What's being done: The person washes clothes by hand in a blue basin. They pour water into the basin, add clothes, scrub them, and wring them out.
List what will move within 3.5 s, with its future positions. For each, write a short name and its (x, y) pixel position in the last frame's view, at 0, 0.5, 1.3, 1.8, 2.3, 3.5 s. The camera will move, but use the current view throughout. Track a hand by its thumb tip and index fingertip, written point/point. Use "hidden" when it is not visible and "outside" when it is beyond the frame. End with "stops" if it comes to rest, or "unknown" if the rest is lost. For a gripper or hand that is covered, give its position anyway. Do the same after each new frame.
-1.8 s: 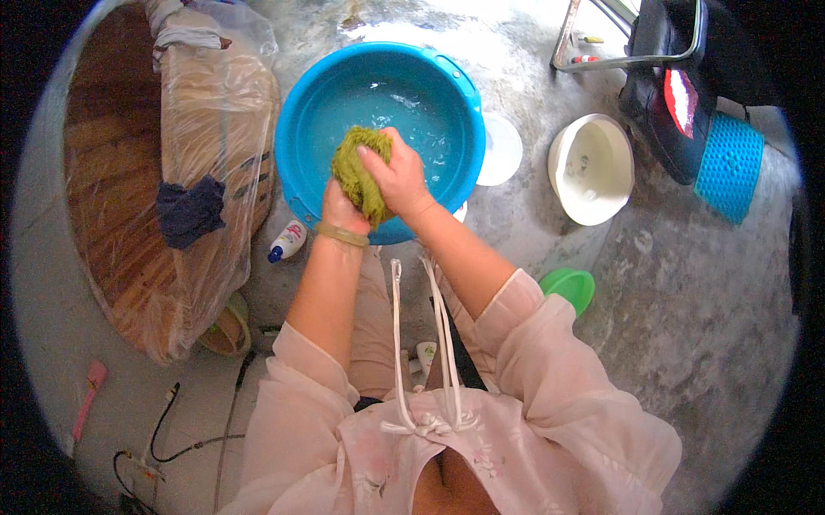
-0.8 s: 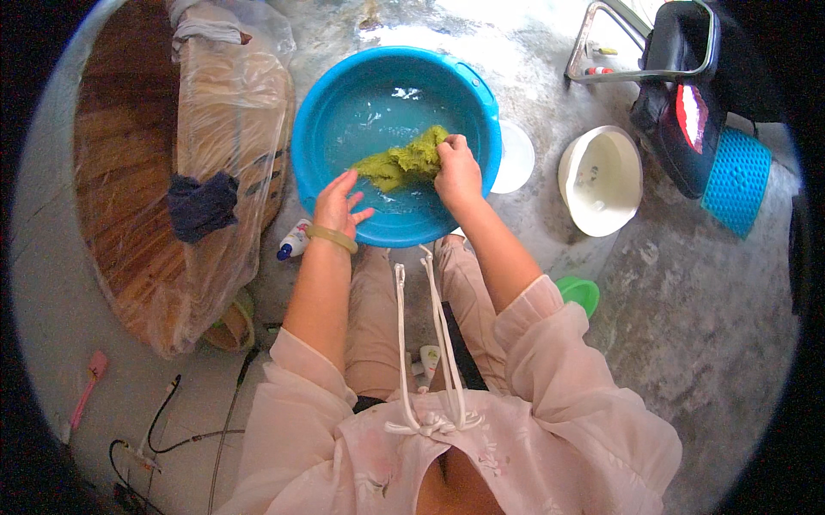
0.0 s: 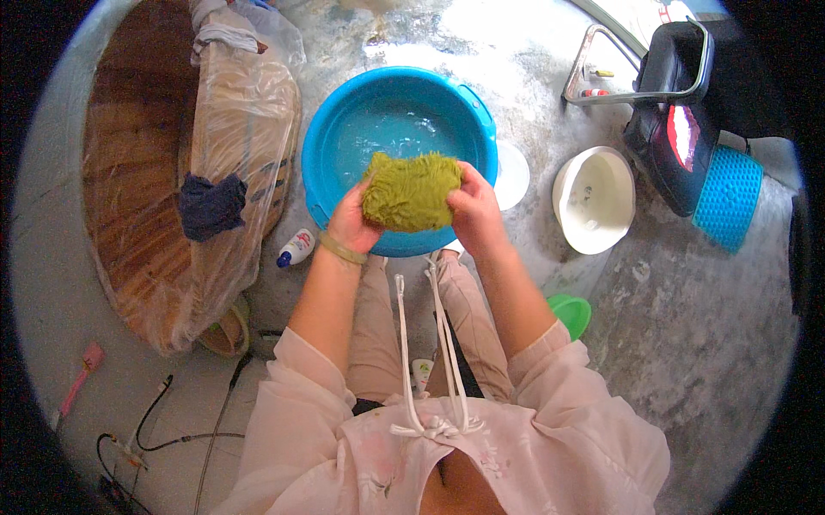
left hand: (375, 173)/(399, 165) (417, 207)/(423, 177) (433, 209)/(427, 181) (429, 199)/(420, 190) (432, 225)/(438, 215) (409, 206)/(382, 191)
right hand: (442, 195)/(437, 166) (438, 157)/(425, 126) (383, 168)/(386, 160) (391, 160)/(402, 159) (441, 180)/(402, 146) (387, 174)/(399, 154)

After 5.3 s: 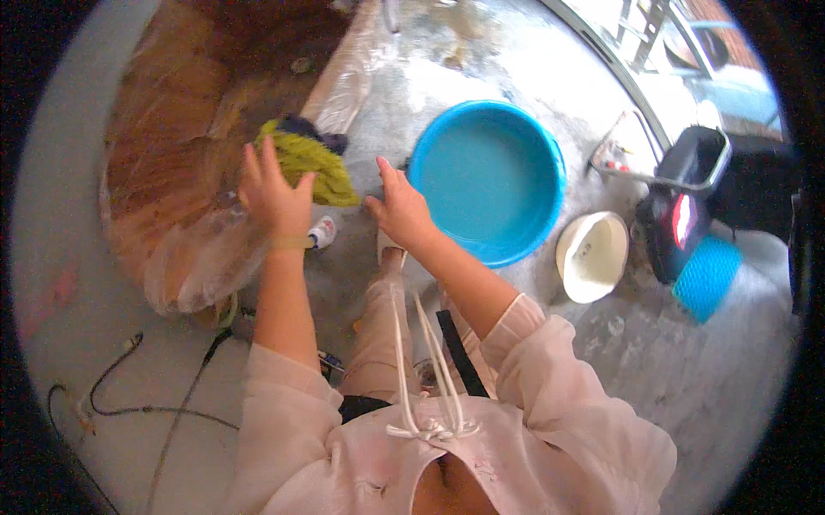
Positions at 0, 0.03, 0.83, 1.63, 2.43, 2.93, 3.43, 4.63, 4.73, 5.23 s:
blue plastic basin: (486, 183) (486, 183) (475, 182) (505, 189) (590, 207) (581, 196) (569, 182) (560, 155) (559, 153) (569, 147)
left hand: (304, 172)/(270, 137) (303, 171)/(272, 137) (406, 197)/(389, 188) (422, 194)/(413, 180) (544, 187)/(542, 178) (540, 184)/(534, 175) (525, 179)/(514, 172) (543, 178)/(524, 166) stops
right hand: (370, 203)/(383, 160) (378, 205)/(391, 162) (520, 219)/(524, 219) (545, 236)/(545, 228) (614, 251)/(615, 245) (609, 229)/(609, 226) (602, 209)/(602, 205) (591, 173)/(590, 175) (590, 169)/(590, 170) (593, 148)/(605, 147)

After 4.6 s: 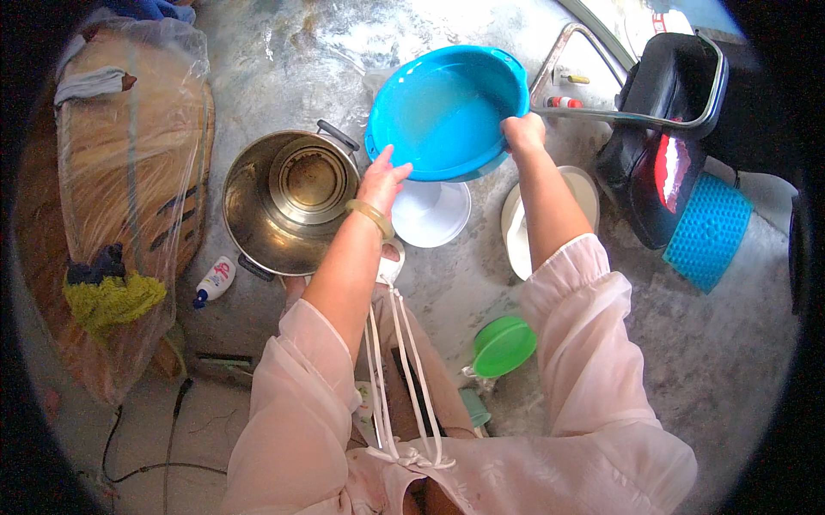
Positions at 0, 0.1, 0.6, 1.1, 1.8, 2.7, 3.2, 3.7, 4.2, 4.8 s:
blue plastic basin: (447, 113) (444, 111) (452, 98) (460, 91) (516, 128) (521, 178) (484, 254) (525, 312) (575, 270) (564, 240)
left hand: (410, 163)/(389, 149) (411, 164)/(390, 150) (406, 171)/(390, 159) (405, 174)/(395, 160) (404, 184)/(397, 173) (416, 227)/(410, 214) (410, 249)/(403, 234) (466, 298)/(460, 284) (520, 282)/(512, 273) (517, 268)/(508, 261)
right hand: (509, 125)/(510, 127) (506, 120)/(508, 121) (498, 88)/(521, 81) (502, 70)/(527, 45) (558, 123)/(571, 113) (574, 196)/(583, 191) (501, 302)/(510, 298) (526, 349)/(530, 347) (590, 299)/(595, 297) (567, 252)/(583, 252)

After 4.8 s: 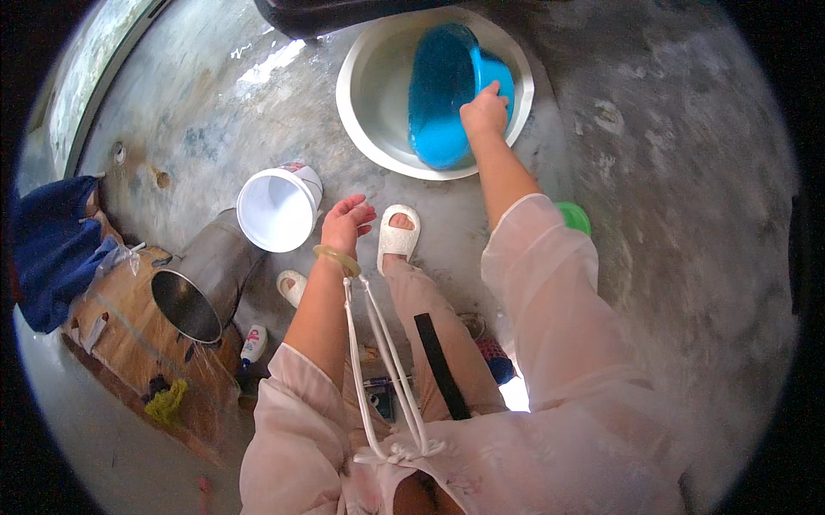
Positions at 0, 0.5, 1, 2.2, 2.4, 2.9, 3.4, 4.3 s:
blue plastic basin: (454, 97) (432, 108) (348, 144) (227, 187) (228, 174) (202, 159) (143, 184) (203, 256)
left hand: (364, 204)/(363, 198) (338, 201)/(344, 201) (248, 234)/(280, 225) (214, 285)/(238, 271) (209, 278)/(232, 264) (205, 287)/(220, 275) (193, 297)/(206, 286) (222, 324)/(223, 300)
right hand: (472, 106)/(501, 84) (496, 155)/(503, 137) (416, 209)/(424, 184) (290, 206)/(295, 185) (280, 180)/(287, 158) (205, 125)/(216, 113) (128, 172)/(111, 157) (246, 255)/(255, 233)

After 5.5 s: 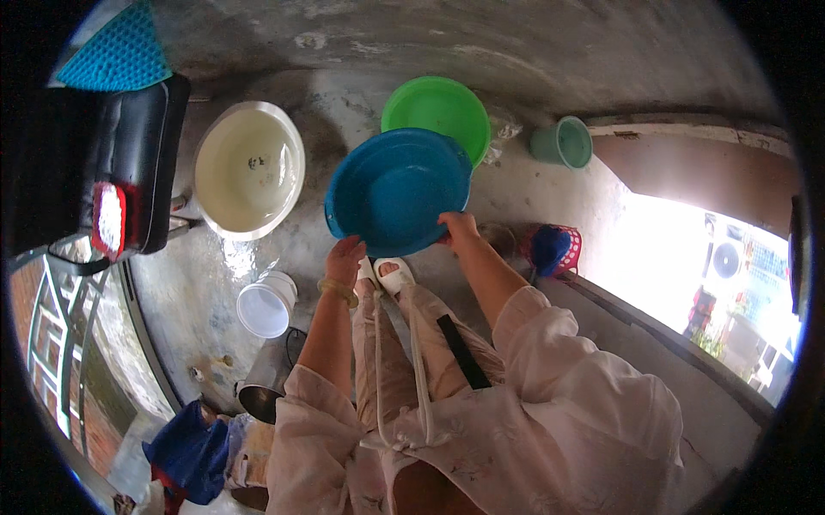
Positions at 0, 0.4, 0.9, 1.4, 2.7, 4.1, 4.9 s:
blue plastic basin: (398, 192) (433, 166) (470, 127) (466, 116) (443, 119) (370, 181) (254, 397)
left hand: (362, 243)/(359, 237) (367, 214)/(365, 209) (395, 206)/(390, 205) (430, 181)/(425, 181) (413, 187)/(408, 188) (344, 252)/(323, 254) (298, 416)/(292, 423)
right hand: (438, 219)/(444, 217) (469, 197)/(474, 199) (491, 149)/(504, 147) (485, 132)/(497, 124) (469, 133)/(475, 129) (440, 174)/(434, 163) (279, 353)/(272, 348)

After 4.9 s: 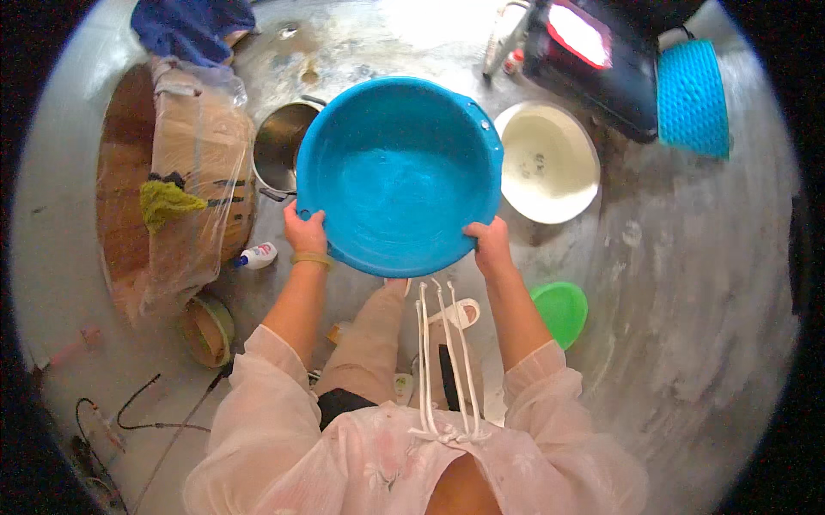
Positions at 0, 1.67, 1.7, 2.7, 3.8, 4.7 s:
fuzzy green cloth: (166, 202) (166, 202) (166, 202) (166, 202) (166, 202) (149, 218)
blue plastic basin: (398, 176) (275, 140) (275, 141) (275, 147) (253, 143) (253, 143)
left hand: (320, 210)/(301, 197) (240, 194)/(212, 183) (240, 195)/(212, 183) (285, 200)/(269, 181) (192, 211)/(169, 204) (142, 219)/(132, 223)
right hand: (467, 230)/(465, 218) (331, 155)/(333, 154) (331, 155)/(333, 154) (328, 143)/(342, 146) (203, 201)/(204, 172) (145, 216)/(152, 213)

